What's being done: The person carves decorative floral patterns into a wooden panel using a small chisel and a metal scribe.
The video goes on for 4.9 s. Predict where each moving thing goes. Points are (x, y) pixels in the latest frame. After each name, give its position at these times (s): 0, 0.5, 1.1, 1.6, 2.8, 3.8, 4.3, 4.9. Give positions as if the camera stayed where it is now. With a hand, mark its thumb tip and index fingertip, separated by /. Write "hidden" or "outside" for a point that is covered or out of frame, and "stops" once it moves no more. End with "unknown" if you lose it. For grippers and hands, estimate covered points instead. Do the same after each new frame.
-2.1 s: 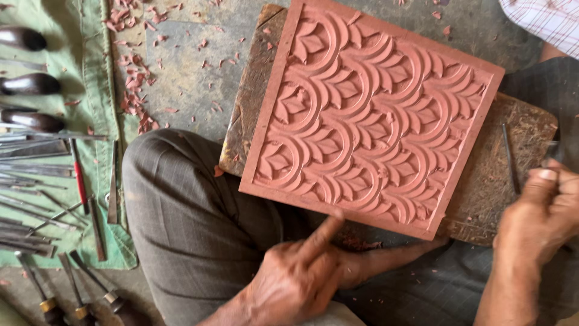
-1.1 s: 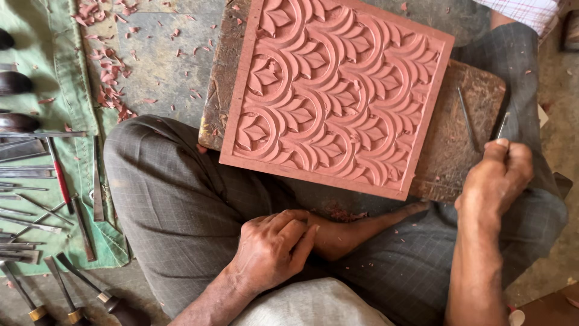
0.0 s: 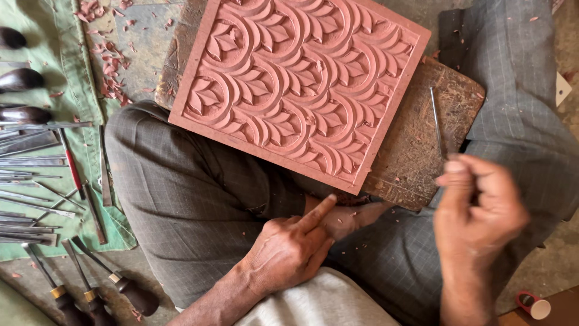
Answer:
small flat steel chisel: (451, 152) (347, 184) (330, 175) (347, 178) (514, 174) (498, 167) stops
thin round metal scribe: (436, 122) (436, 122) (436, 122) (436, 122) (436, 122) (428, 89) (370, 122) (294, 166)
left hand: (326, 241)/(313, 239) (327, 211)/(321, 213) (328, 184)/(330, 192) (330, 199)/(330, 194) (363, 224)/(341, 231) (430, 130)/(429, 132) (412, 147)/(413, 136) (300, 169)/(296, 165)
right hand: (457, 162)/(455, 160) (355, 203)/(359, 185) (340, 200)/(341, 185) (354, 199)/(356, 184) (511, 195)/(521, 185) (497, 190)/(502, 182) (498, 189)/(507, 177) (496, 191)/(502, 184)

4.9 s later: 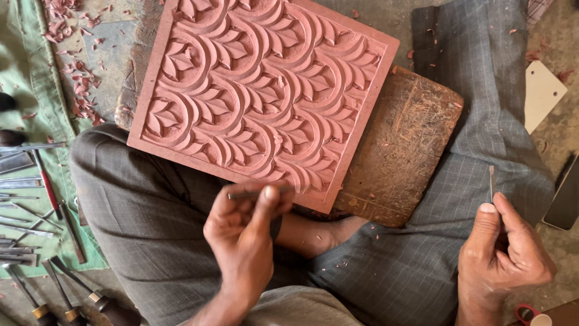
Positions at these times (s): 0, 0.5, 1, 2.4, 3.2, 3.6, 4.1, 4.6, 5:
small flat steel chisel: (492, 183) (489, 183) (486, 183) (485, 182) (485, 183) (484, 182) (369, 191) (340, 181) (343, 177)
thin round metal scribe: (258, 193) (291, 162) (287, 164) (306, 200) (350, 215) (327, 232) (295, 191) (279, 182) (278, 203)
left hand: (271, 192)/(268, 188) (294, 160)/(290, 155) (292, 165)/(288, 159) (318, 195)/(312, 192) (342, 201)/(353, 197) (337, 243)/(333, 233) (291, 213)/(287, 196) (286, 203)/(277, 195) (281, 204)/(273, 193)
right hand: (491, 208)/(498, 201) (488, 209)/(495, 200) (486, 209)/(492, 201) (486, 209)/(492, 201) (486, 209)/(492, 199) (485, 208)/(491, 199) (379, 220)/(384, 203) (350, 204)/(350, 189) (362, 201)/(354, 183)

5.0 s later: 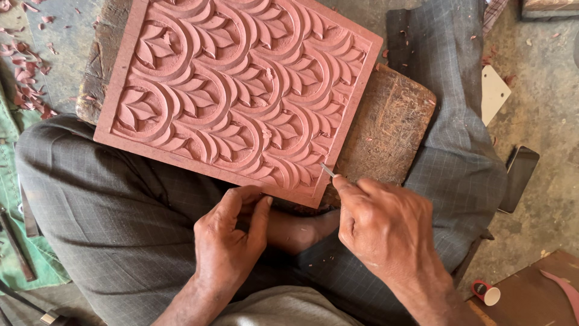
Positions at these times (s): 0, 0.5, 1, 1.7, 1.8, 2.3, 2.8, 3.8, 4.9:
thin round metal scribe: (270, 199) (275, 209) (286, 213) (291, 217) (290, 216) (289, 214) stops
left hand: (268, 201)/(259, 189) (272, 209)/(265, 208) (281, 215)/(278, 213) (287, 220)/(283, 217) (286, 219)/(282, 216) (285, 217)/(280, 213) (283, 216)/(281, 210) (279, 212)/(276, 211) (283, 212)/(280, 209)
right hand: (348, 195)/(339, 177) (346, 195)/(336, 175) (347, 197)/(343, 184) (336, 197)/(333, 175) (330, 196)/(332, 174) (332, 203)/(334, 178) (321, 194)/(331, 167) (321, 186)/(331, 156) (359, 190)/(347, 172)

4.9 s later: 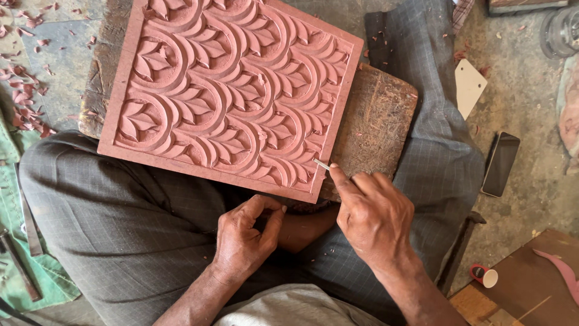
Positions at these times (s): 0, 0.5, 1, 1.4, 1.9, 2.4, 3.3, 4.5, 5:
small flat steel chisel: (323, 165) (333, 161) (322, 169) (321, 164) (339, 150) (325, 148) (320, 151) (323, 150) (327, 146)
right hand: (349, 185)/(337, 168) (355, 184)/(348, 166) (336, 196)/(334, 175) (335, 196)/(333, 173) (367, 142)/(360, 146) (337, 120)/(347, 142) (342, 126)/(329, 143) (342, 125)/(325, 141) (349, 128)/(337, 138)

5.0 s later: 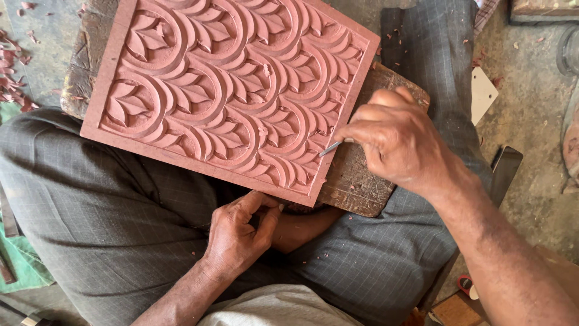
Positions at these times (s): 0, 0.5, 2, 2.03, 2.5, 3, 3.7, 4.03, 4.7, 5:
small flat steel chisel: (331, 148) (328, 148) (395, 128) (396, 130) (395, 122) (363, 132) (390, 94) (380, 79) (371, 80) (382, 79)
right hand: (356, 131)/(343, 140) (352, 135)/(337, 143) (397, 156)/(404, 133) (402, 151)/(406, 131) (387, 118)/(387, 110) (365, 135)/(364, 133) (392, 86)/(392, 82) (381, 72)/(379, 69) (372, 75)/(374, 72) (386, 71)/(386, 68)

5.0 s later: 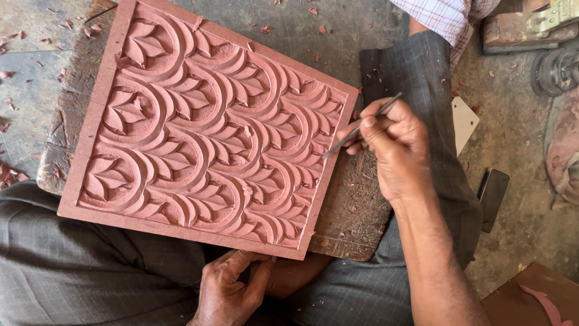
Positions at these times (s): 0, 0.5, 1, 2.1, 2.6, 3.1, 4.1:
small flat steel chisel: (362, 126) (354, 125) (354, 123) (334, 215) (371, 201) (385, 198) (385, 189)
left hand: (268, 262)/(270, 250) (264, 263)/(270, 250) (266, 264)/(270, 250) (271, 263)/(270, 254) (267, 262)/(268, 253) (275, 284)/(277, 278) (292, 218)/(292, 204)
right hand: (366, 118)/(365, 116) (351, 119)/(354, 116) (351, 116)/(351, 114) (353, 218)/(346, 220) (369, 197)/(374, 201) (391, 191)/(396, 181) (391, 184)/(399, 178)

